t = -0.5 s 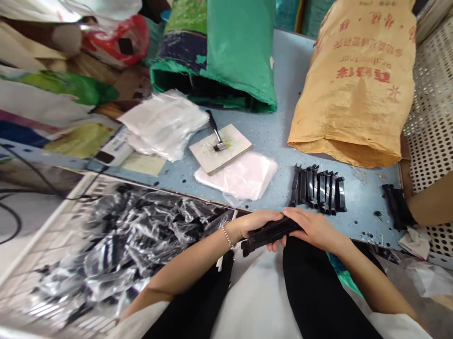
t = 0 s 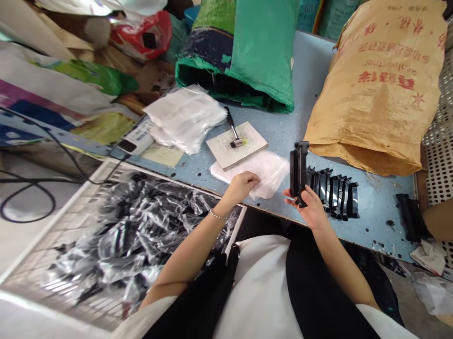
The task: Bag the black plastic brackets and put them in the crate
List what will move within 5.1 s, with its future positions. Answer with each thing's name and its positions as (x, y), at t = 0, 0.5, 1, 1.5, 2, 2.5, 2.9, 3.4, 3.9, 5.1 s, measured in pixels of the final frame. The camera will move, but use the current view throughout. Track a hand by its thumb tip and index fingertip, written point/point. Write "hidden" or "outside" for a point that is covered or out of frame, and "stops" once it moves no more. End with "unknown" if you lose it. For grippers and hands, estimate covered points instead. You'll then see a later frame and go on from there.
black plastic bracket: (299, 173) (275, 158) (274, 202) (261, 183) (138, 209) (162, 191) hidden hidden hidden hidden
black plastic bracket: (311, 184) (311, 184) (311, 184) (311, 184) (311, 184) (311, 184) (298, 181) (294, 186) (273, 187) (110, 197)
clear plastic bag: (263, 174) (256, 178) (264, 174) (261, 181) (138, 209) (162, 191) hidden hidden hidden hidden
clear plastic bag: hidden hidden hidden hidden hidden hidden (257, 173) (262, 176) (262, 172) (114, 197)
left hand: (260, 182)/(258, 184) (254, 176)/(249, 175) (254, 181)/(263, 166) (264, 223)/(276, 212) (148, 206)/(150, 203) (176, 191)/(175, 193) (262, 188)/(263, 186) (262, 175)/(259, 178) (256, 195)/(270, 181) (144, 187)/(145, 187)
right hand: (303, 192)/(297, 189) (277, 173)/(277, 173) (290, 208)/(276, 222) (263, 220)/(264, 201) (254, 218)/(254, 212) (276, 211)/(278, 205) (296, 199)/(299, 185) (298, 201)/(292, 198) (282, 192)/(269, 200) (279, 203)/(282, 197)

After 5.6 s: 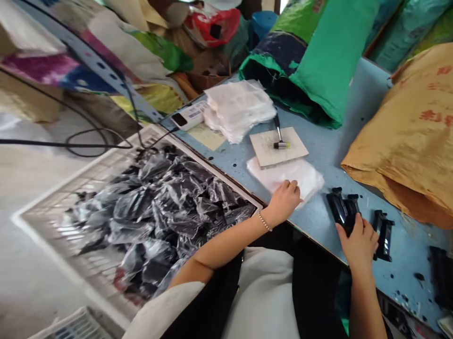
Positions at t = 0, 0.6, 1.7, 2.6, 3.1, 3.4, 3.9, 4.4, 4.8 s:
black plastic bracket: (340, 211) (338, 215) (301, 206) (160, 189) (179, 172) hidden hidden hidden hidden
black plastic bracket: (355, 211) (355, 211) (355, 211) (355, 211) (359, 207) (357, 212) (344, 218) (337, 215) (310, 211)
clear plastic bag: (294, 179) (297, 185) (298, 183) (147, 185) (180, 172) hidden hidden hidden hidden
left hand: (296, 196)/(298, 198) (288, 183)/(291, 182) (283, 185)/(296, 178) (176, 189)/(176, 182) (190, 176)/(191, 176) (271, 190)/(275, 190) (296, 188)/(293, 190) (291, 186)/(293, 187) (281, 180)/(289, 181)
right hand: (339, 222)/(356, 212) (336, 218)/(347, 209) (310, 216)/(296, 219) (296, 225)/(293, 217) (348, 218)/(362, 202) (352, 221)/(366, 212) (352, 219)/(345, 205) (341, 232)/(335, 224) (317, 218)/(308, 221)

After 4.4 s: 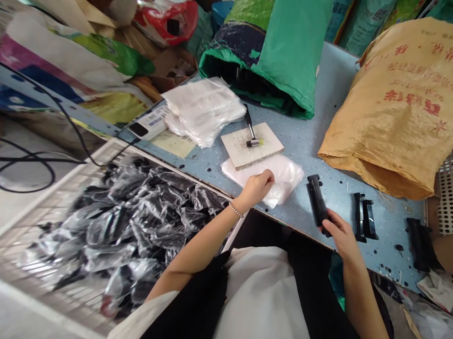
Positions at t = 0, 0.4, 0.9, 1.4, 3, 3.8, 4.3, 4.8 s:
black plastic bracket: (318, 202) (291, 203) (281, 200) (255, 198) hidden hidden hidden hidden
black plastic bracket: (365, 217) (365, 217) (365, 217) (365, 217) hidden (320, 196) (289, 197) (294, 193)
clear plastic bag: (276, 181) (276, 176) (274, 176) (252, 191) hidden hidden hidden hidden
clear plastic bag: hidden hidden hidden hidden (270, 178) (276, 181) (277, 181) (286, 182)
left hand: (270, 182)/(272, 182) (257, 177)/(266, 177) (260, 187)/(275, 173) (251, 223)/(261, 208) (258, 195)/(259, 190) (275, 183)/(273, 181) (266, 184)/(278, 176) (280, 210)/(295, 200)
right hand: (322, 219)/(317, 212) (297, 209)/(289, 214) (290, 204)/(280, 207) (273, 225)/(270, 205) unknown

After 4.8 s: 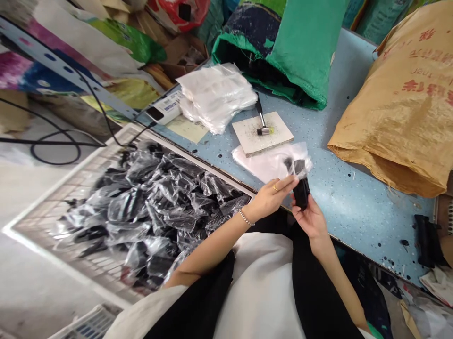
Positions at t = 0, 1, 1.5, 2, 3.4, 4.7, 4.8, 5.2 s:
black plastic bracket: (300, 184) (126, 262) (139, 258) hidden hidden hidden hidden hidden
clear plastic bag: (297, 168) (133, 260) (144, 256) hidden hidden hidden hidden hidden
yellow woven sack: (402, 104) (402, 104) (402, 104) (402, 104) (402, 104) (418, 107) (418, 107) (438, 105)
left hand: (288, 197)/(305, 186) (150, 252)/(147, 250) (171, 243)/(156, 240) unknown
right hand: (305, 193)/(298, 192) (268, 202)/(266, 198) (267, 205)/(268, 202) (289, 209)/(288, 205) (334, 186)/(329, 183) unknown

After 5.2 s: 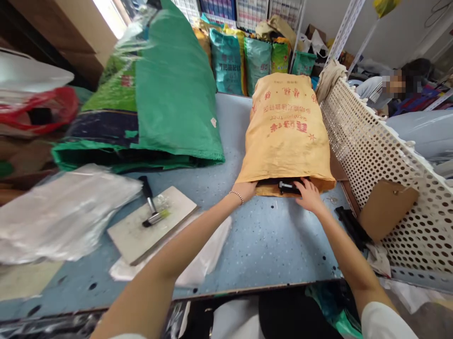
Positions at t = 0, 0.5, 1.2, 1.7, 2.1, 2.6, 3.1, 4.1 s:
black plastic bracket: hidden (259, 240) (246, 248) (245, 243) (252, 251) (247, 250) stops
black plastic bracket: (290, 188) (295, 198) (295, 198) (295, 198) (291, 197) (256, 258) (231, 247) (247, 259)
left hand: (258, 188)/(262, 175) (263, 231)/(267, 224) (252, 233)/(254, 233) (246, 225)/(250, 227) (256, 231)/(249, 216) (269, 237)/(267, 231) (242, 228)/(236, 220) (253, 233)/(253, 217)
right hand: (294, 192)/(293, 180) (272, 237)/(267, 241) (252, 274)/(256, 279) (246, 274)/(254, 273) (290, 191)/(289, 191) (273, 228)/(273, 235) (242, 269)/(248, 273) (280, 183)/(276, 173)

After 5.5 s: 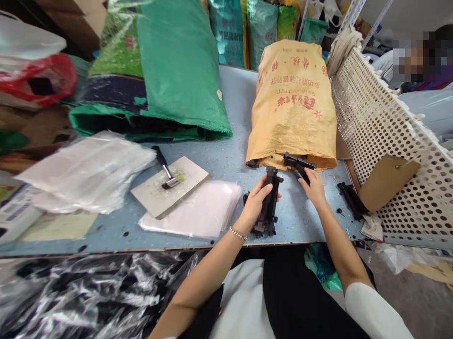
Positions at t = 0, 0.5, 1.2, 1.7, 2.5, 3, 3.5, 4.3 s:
black plastic bracket: (270, 200) (263, 214) (239, 208) (243, 213) (251, 212) stops
black plastic bracket: (303, 173) (301, 182) (301, 182) (301, 175) (270, 212) (238, 208) (259, 214) (258, 219)
black plastic bracket: (299, 161) (299, 161) (299, 161) (299, 161) (299, 161) (299, 161) (297, 172) (246, 217)
left hand: (272, 184)/(272, 176) (269, 205)/(266, 187) (243, 194)/(248, 189) (238, 202)/(233, 191) (279, 208)/(277, 206) (241, 200)/(232, 194) (261, 205)/(258, 195) (255, 199)/(255, 205)
right hand: (299, 180)/(301, 170) (272, 198)/(275, 204) (250, 227)/(257, 218) (299, 179)/(303, 172) (280, 194)/(281, 196) (254, 220)/(260, 218) (297, 175)/(294, 172) (260, 224)/(262, 222)

